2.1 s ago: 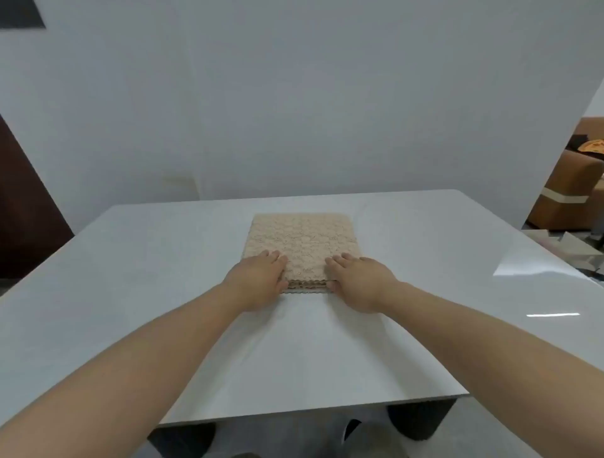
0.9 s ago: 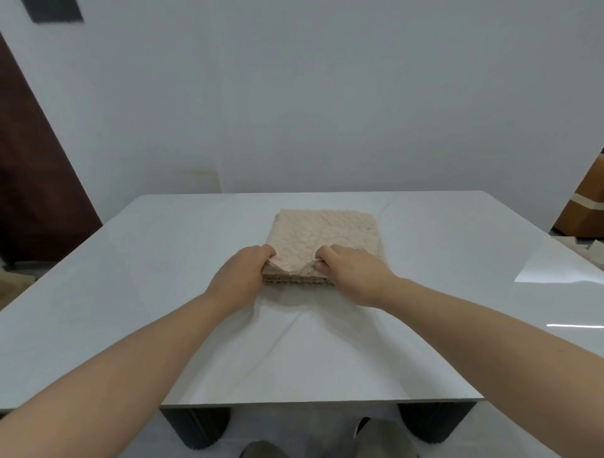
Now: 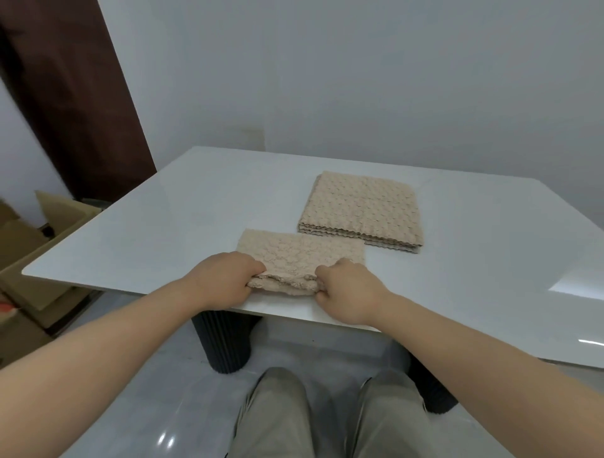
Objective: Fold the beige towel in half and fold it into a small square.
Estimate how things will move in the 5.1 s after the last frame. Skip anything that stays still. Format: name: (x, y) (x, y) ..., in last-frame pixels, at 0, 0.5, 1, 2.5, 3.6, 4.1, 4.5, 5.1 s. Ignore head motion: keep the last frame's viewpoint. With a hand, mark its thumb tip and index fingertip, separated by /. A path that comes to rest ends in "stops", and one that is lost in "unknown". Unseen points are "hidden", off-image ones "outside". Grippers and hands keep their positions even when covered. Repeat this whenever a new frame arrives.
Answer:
beige textured towel: (299, 258) (292, 273) (290, 276) (294, 277) stops
left hand: (246, 284)/(250, 286) (252, 296)/(247, 284) (270, 271)/(252, 276) (241, 245)/(242, 237) (238, 244)/(234, 236) (237, 242)/(237, 238) stops
right hand: (320, 287)/(328, 288) (311, 307)/(328, 291) (320, 257)/(335, 263) (350, 257)/(352, 255) (348, 253)/(352, 254) (348, 253)/(352, 249) (355, 244)/(354, 242) (357, 242)/(356, 252)

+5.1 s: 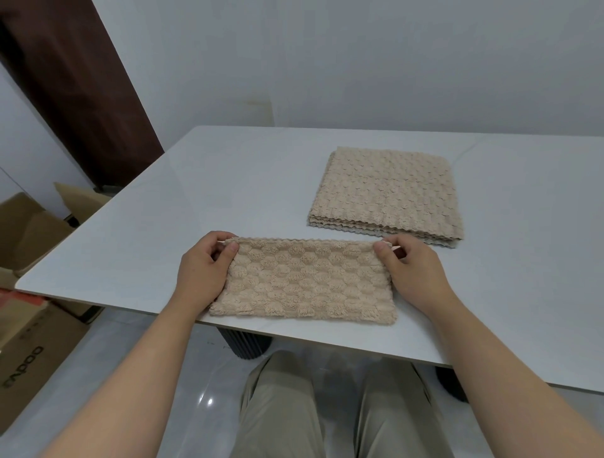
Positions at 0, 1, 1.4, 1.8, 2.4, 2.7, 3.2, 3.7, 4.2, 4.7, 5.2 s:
beige textured towel: (305, 280) (305, 276) (297, 243) (300, 274) (301, 282) (301, 285) (299, 281) (304, 284) (301, 284) (302, 283) (309, 283)
left hand: (234, 242)/(236, 238) (220, 238)/(225, 240) (222, 220)/(223, 220) (232, 293)/(235, 282) (226, 303)/(233, 293) (235, 306)/(236, 297) (297, 259)/(298, 237) (276, 261)/(276, 237) (297, 259)/(294, 232) (260, 265)/(259, 240) (301, 273)/(286, 236)
right hand: (378, 241)/(378, 251) (388, 249)/(384, 246) (376, 200)/(381, 205) (372, 288)/(367, 280) (378, 317)/(377, 310) (372, 322)/(377, 321) (302, 267)/(304, 241) (335, 266)/(346, 243) (307, 261)/(313, 233) (344, 268)/(351, 244) (376, 256)/(388, 260)

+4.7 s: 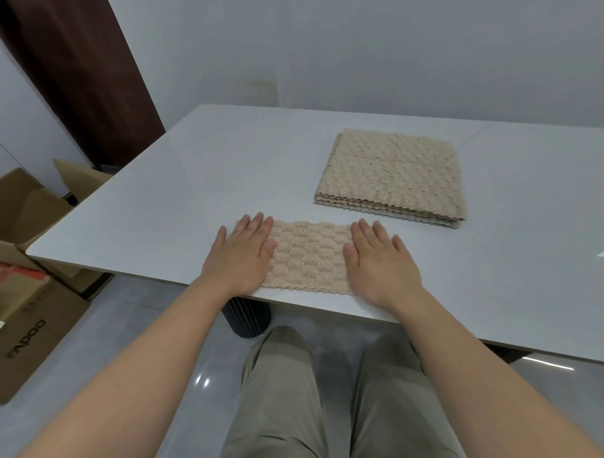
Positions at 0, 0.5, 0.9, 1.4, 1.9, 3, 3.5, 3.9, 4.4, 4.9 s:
beige textured towel: (309, 257) (316, 256) (315, 257) (317, 255) (350, 256) (325, 258) (321, 254) stops
left hand: (268, 238)/(267, 214) (310, 245)/(295, 210) (341, 262)/(315, 221) (364, 299)/(329, 225) (418, 307)/(370, 230) (343, 217)/(343, 215) (305, 220)/(299, 221) (302, 222)/(296, 216) (297, 226)/(292, 231) (300, 199)/(305, 190)
right hand: (351, 243)/(357, 221) (382, 231)/(393, 237) (366, 235)/(387, 246) (370, 204)/(381, 224) (376, 200)/(389, 214) (347, 269)/(355, 258) (317, 296)/(301, 292) (308, 298)/(298, 301) (301, 305)/(294, 304) (340, 221)/(345, 208)

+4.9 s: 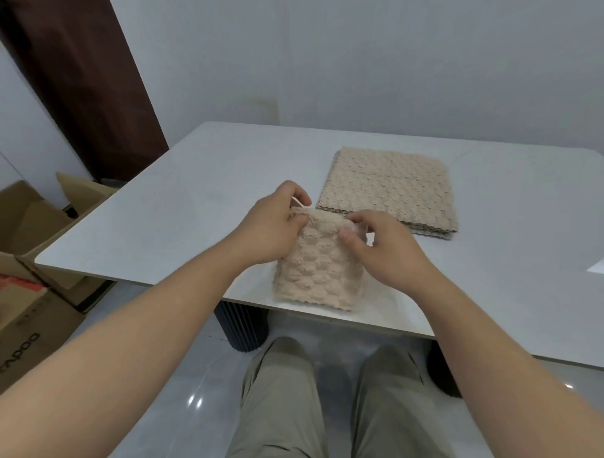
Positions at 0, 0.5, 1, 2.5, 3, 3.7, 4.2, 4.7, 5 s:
beige textured towel: (319, 261) (296, 250) (321, 252) (347, 215) (350, 204) (340, 203) (362, 214) (411, 227) (454, 248)
left hand: (303, 211)/(308, 202) (289, 196)/(293, 176) (287, 220)/(306, 219) (339, 173)/(327, 186) (337, 167)/(333, 177) (326, 161)/(318, 182) (373, 159)/(355, 181) (400, 186)/(378, 187) (443, 222)/(453, 212)
right hand: (341, 231)/(345, 219) (318, 244)/(343, 263) (351, 220)/(362, 227) (398, 216)/(385, 224) (367, 235)/(382, 224) (367, 247)/(367, 235) (394, 215)/(359, 226) (459, 209)/(444, 234) (491, 234)/(479, 216)

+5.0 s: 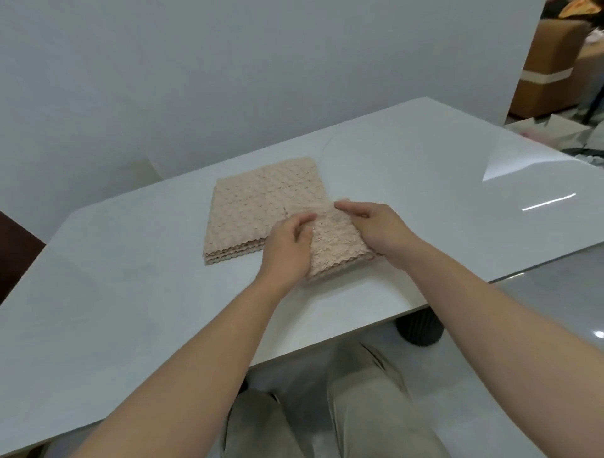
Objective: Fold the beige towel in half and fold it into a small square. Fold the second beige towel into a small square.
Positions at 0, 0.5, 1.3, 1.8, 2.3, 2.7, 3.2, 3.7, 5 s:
beige textured towel: (333, 239) (366, 193) (346, 148) (350, 147) (344, 149) stops
left hand: (306, 224)/(313, 210) (368, 192)/(345, 172) (343, 153)/(335, 146) (337, 133)/(332, 131) (340, 146)/(324, 139) (335, 136)/(324, 135) (296, 163)/(297, 147) (224, 215)/(221, 207) (214, 228)/(223, 211)
right hand: (351, 214)/(337, 202) (383, 173)/(375, 164) (362, 136)/(349, 134) (363, 121)/(352, 112) (354, 138)/(346, 130) (364, 123)/(358, 114) (334, 148)/(329, 141) (297, 188)/(297, 190) (305, 177)/(301, 175)

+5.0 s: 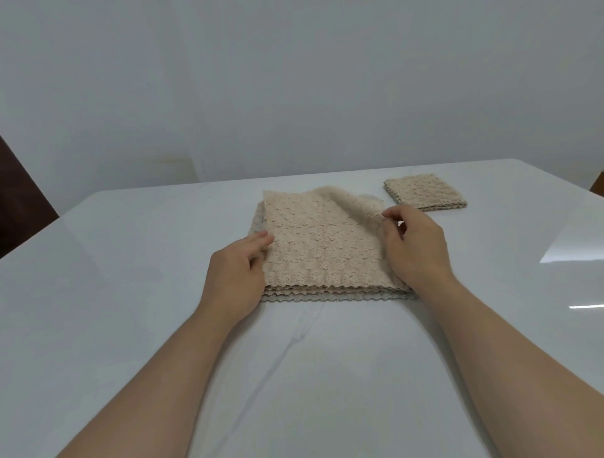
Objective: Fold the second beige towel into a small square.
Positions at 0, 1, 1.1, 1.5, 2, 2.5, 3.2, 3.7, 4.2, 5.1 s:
beige textured towel: (326, 238) (315, 242) (310, 239) (302, 238) (299, 265) (297, 280) (295, 276) (297, 263) stops
left hand: (254, 255)/(271, 236) (242, 240)/(253, 219) (242, 231)/(251, 230) (223, 211)/(227, 231) (246, 242)/(250, 251) (239, 265)/(233, 271) (239, 262)/(238, 263) (235, 243)/(224, 237) (228, 254)/(211, 220) (217, 240)/(215, 223)
right hand: (390, 218)/(383, 214) (379, 241)/(357, 206) (363, 237)/(353, 211) (354, 224)/(362, 243) (356, 237)/(381, 260) (351, 249)/(375, 263) (344, 244)/(356, 244) (361, 231)/(365, 209) (365, 237)/(365, 216) (369, 231)/(365, 218)

